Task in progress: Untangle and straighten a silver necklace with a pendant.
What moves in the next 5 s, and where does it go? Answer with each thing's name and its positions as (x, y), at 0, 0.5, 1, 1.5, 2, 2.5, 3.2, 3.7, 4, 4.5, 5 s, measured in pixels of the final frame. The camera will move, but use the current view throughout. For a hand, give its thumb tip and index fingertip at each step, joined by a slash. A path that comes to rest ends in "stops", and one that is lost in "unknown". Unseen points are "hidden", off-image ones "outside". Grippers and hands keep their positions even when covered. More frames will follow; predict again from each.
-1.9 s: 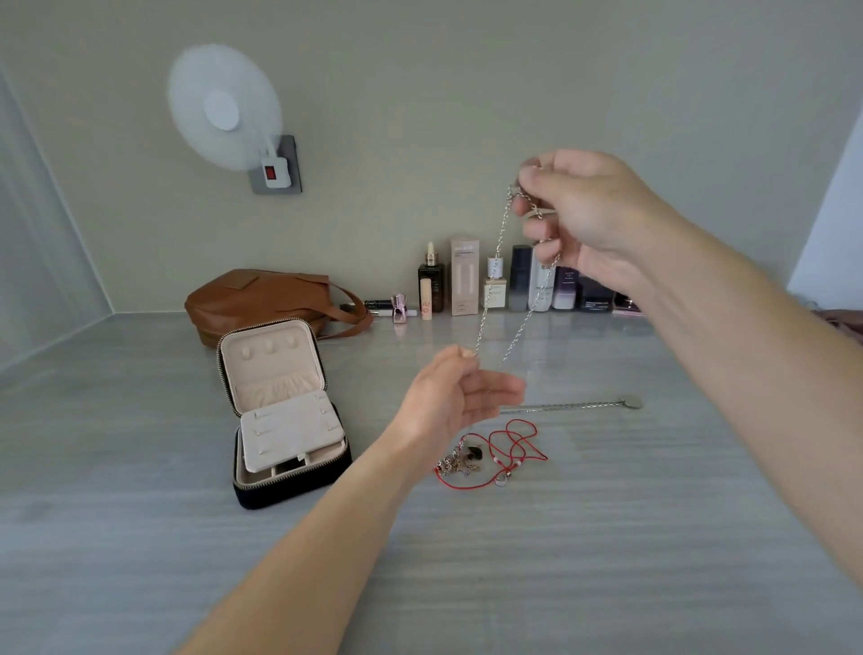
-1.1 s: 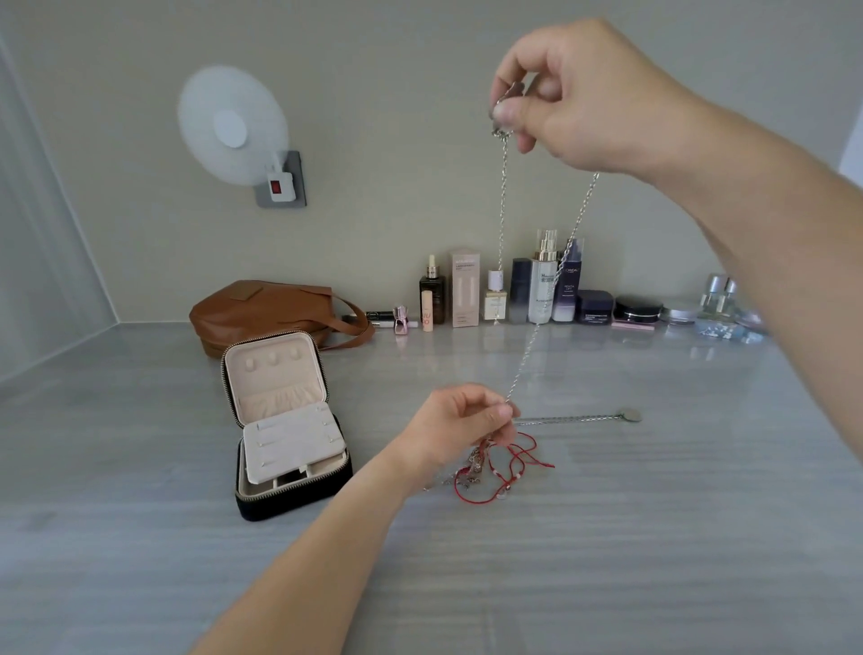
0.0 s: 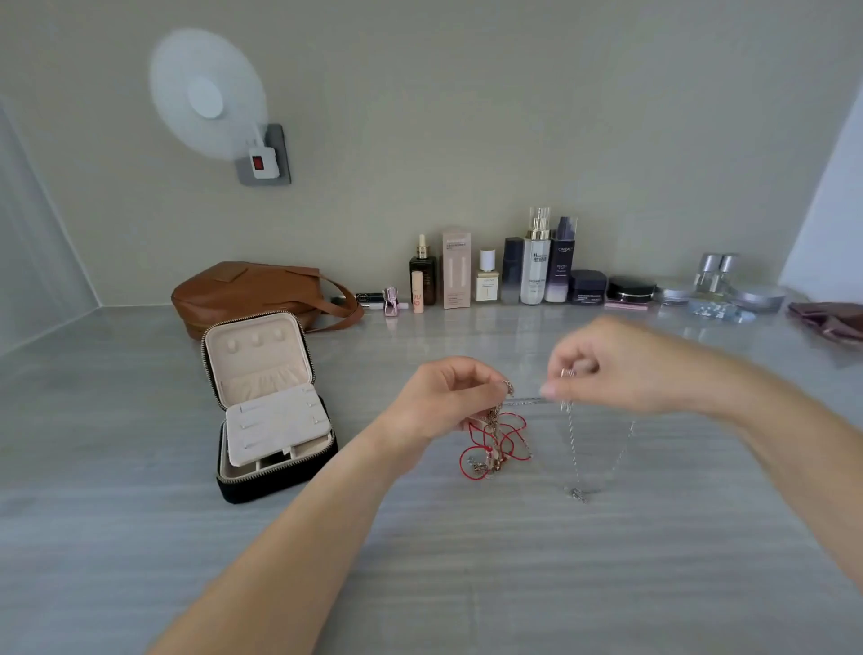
silver necklace with pink pendant: (580, 452) (557, 478) stops
tangle of gold necklace and red cord: (492, 443) (492, 454) (503, 467) (491, 453) (499, 461) (502, 456) (496, 453) (498, 455) (493, 454) stops
left hand: (508, 389)/(509, 391) (517, 412)/(513, 397) (532, 447)/(534, 434) (506, 419)/(510, 412) (521, 436)/(519, 436) (513, 425)/(513, 433) (506, 410)/(510, 415) (513, 422)/(517, 422) (506, 407)/(509, 411) (496, 413)/(517, 419) (513, 410)/(517, 403)
right hand: (534, 392)/(555, 399) (513, 432)/(506, 429) (525, 412)/(527, 425) (529, 414)/(531, 418) (517, 415)/(517, 423) (511, 429)/(513, 433) (516, 414)/(516, 430) (518, 412)/(514, 417) (513, 422)/(517, 424) (534, 391)/(533, 410) (512, 417)/(515, 414)

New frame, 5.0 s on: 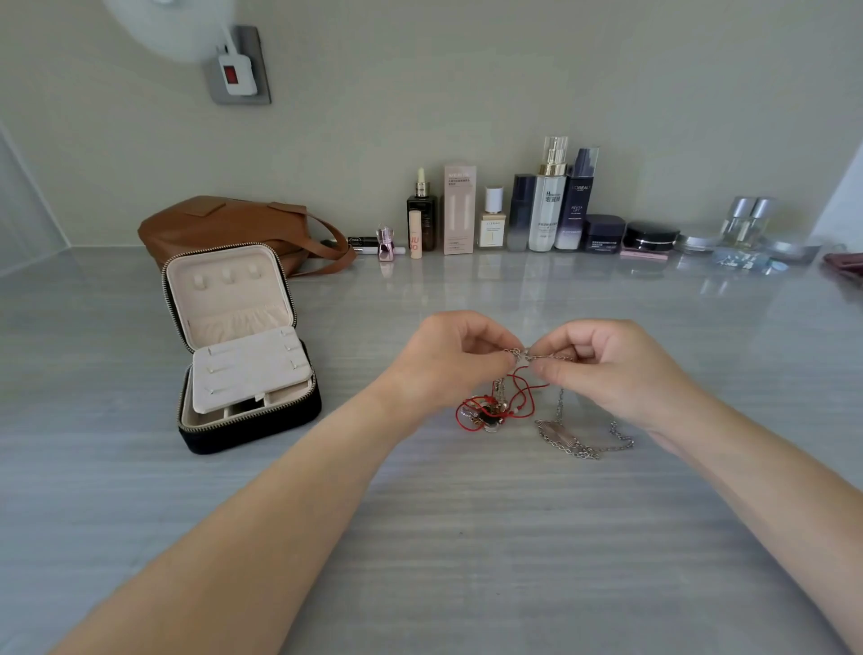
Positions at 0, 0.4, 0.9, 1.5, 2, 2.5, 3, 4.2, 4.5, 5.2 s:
silver necklace with pink pendant: (572, 429) (573, 429) (575, 428) (575, 427) (575, 428) (574, 431) (575, 432) (574, 423) (579, 422) (615, 347)
tangle of gold necklace and red cord: (495, 402) (496, 404) (500, 401) (502, 403) (503, 404) (502, 406) (502, 407) (498, 404) (498, 404) (522, 383)
left hand: (521, 356)/(527, 348) (518, 361)/(519, 353) (503, 336)/(504, 347) (538, 362)/(531, 358) (526, 360)/(531, 361) (515, 360)/(524, 359) (519, 368)/(525, 365) (495, 315)/(508, 325) (488, 313)/(491, 318) (544, 404)/(535, 372)
right hand: (520, 364)/(523, 361) (520, 364)/(525, 372) (535, 344)/(534, 355) (531, 342)/(531, 353) (528, 349)/(528, 353) (524, 366)/(527, 368) (531, 362)/(530, 366) (543, 336)/(534, 336) (557, 334)/(543, 321) (599, 255)/(598, 265)

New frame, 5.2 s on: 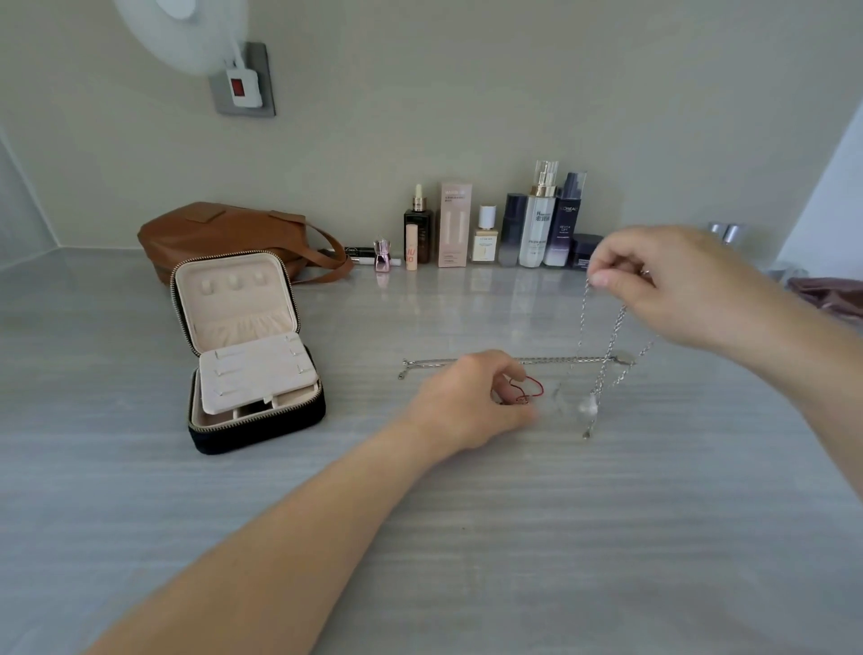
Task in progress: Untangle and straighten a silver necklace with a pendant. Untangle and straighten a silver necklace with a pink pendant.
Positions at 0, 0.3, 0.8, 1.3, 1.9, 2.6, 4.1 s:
silver necklace with pink pendant: (604, 358) (625, 327) (608, 374) (613, 315) (617, 460) (564, 320) (568, 178)
tangle of gold necklace and red cord: (518, 390) (492, 412) stops
thin silver chain: hidden hidden (569, 338) (527, 344) (523, 462) (530, 475) (530, 475)
left hand: (537, 410)/(529, 381) (505, 385)/(502, 369) (561, 329)/(572, 350) (515, 283)/(526, 304) (521, 421)/(522, 457) (561, 341)/(563, 326) (576, 188)/(596, 189)
right hand: (591, 274)/(589, 283) (594, 246)/(593, 255) (562, 296)/(560, 304) (632, 191)/(616, 176) (656, 438)/(671, 450) (553, 257)/(570, 257) (604, 44)/(622, 33)

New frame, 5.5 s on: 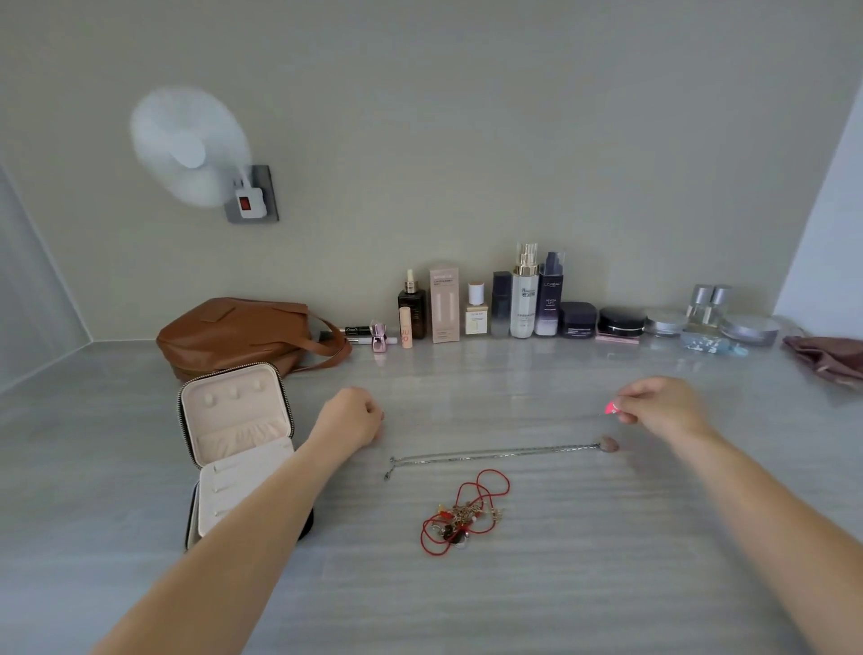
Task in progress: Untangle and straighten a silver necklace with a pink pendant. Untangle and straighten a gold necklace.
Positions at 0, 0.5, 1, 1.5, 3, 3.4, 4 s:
tangle of gold necklace and red cord: (462, 516) (462, 516) (456, 523) (451, 519) (446, 518) stops
left hand: (373, 409)/(376, 424) (408, 468)/(394, 460) (450, 480)/(443, 472) (449, 487)/(442, 494) (459, 471)/(459, 479) (451, 473)/(455, 477) (463, 477)/(465, 483)
right hand: (618, 407)/(616, 403) (581, 420)/(590, 414) (473, 504)/(472, 500) (476, 484)/(478, 497) (474, 464)/(474, 490) (480, 466)/(468, 469) (456, 486)/(458, 486)

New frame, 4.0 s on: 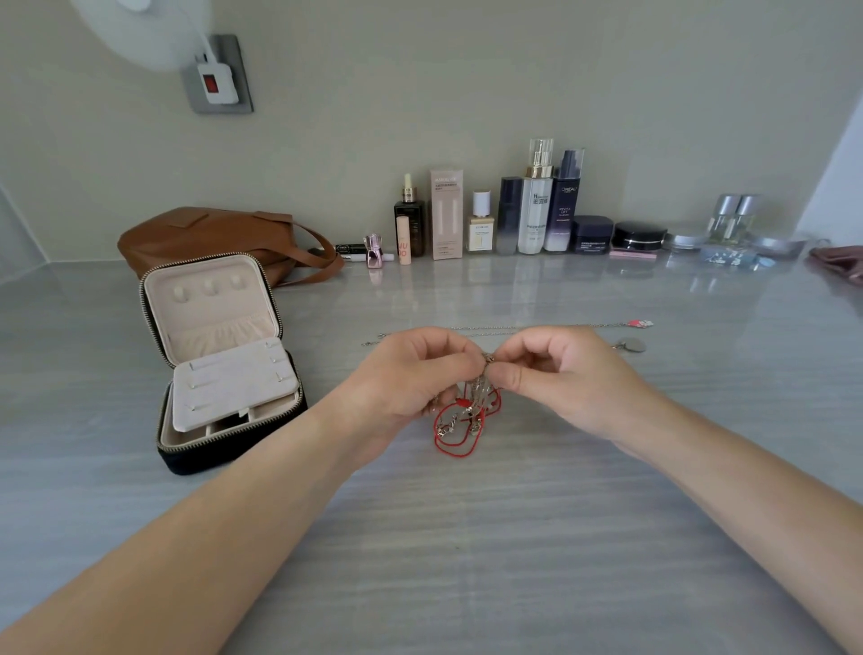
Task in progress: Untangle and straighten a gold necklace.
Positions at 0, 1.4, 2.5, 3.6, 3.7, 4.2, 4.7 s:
tangle of gold necklace and red cord: (467, 409) (478, 388) (477, 404) (474, 393) (476, 395) (476, 392) (481, 408)
left hand: (483, 365)/(487, 368) (435, 331)/(428, 346) (436, 392)/(447, 397) (475, 319)/(479, 343) (486, 328)/(487, 348) (463, 304)/(465, 322) (459, 284)/(454, 306)
right hand: (476, 371)/(479, 371) (526, 346)/(534, 370) (537, 446)/(536, 444) (464, 360)/(471, 329) (480, 345)/(481, 320) (486, 359)/(477, 347) (482, 332)/(473, 334)

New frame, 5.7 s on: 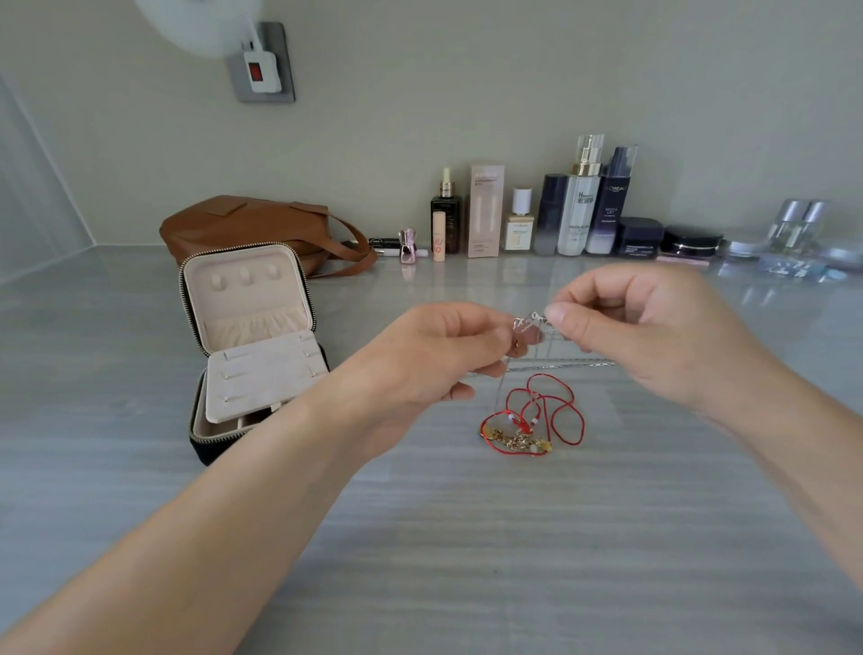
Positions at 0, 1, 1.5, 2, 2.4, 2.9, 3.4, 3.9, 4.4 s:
tangle of gold necklace and red cord: (526, 416) (527, 417) (528, 417) (523, 417) (521, 420) (522, 421) (529, 392) (524, 404) (527, 405)
left hand: (515, 333)/(543, 343) (526, 311)/(528, 322) (525, 310)/(531, 317) (509, 286)/(513, 287) (520, 321)/(537, 329) (513, 301)/(519, 343) (497, 279)/(503, 299) (497, 275)/(512, 278) (568, 364)/(554, 351)
right hand: (535, 311)/(544, 323) (534, 308)/(536, 323) (526, 342)/(517, 348) (516, 356)/(526, 358) (532, 325)/(517, 312) (539, 324)/(527, 328) (550, 224)/(537, 234) (529, 231)/(526, 275) (536, 128)/(493, 159)

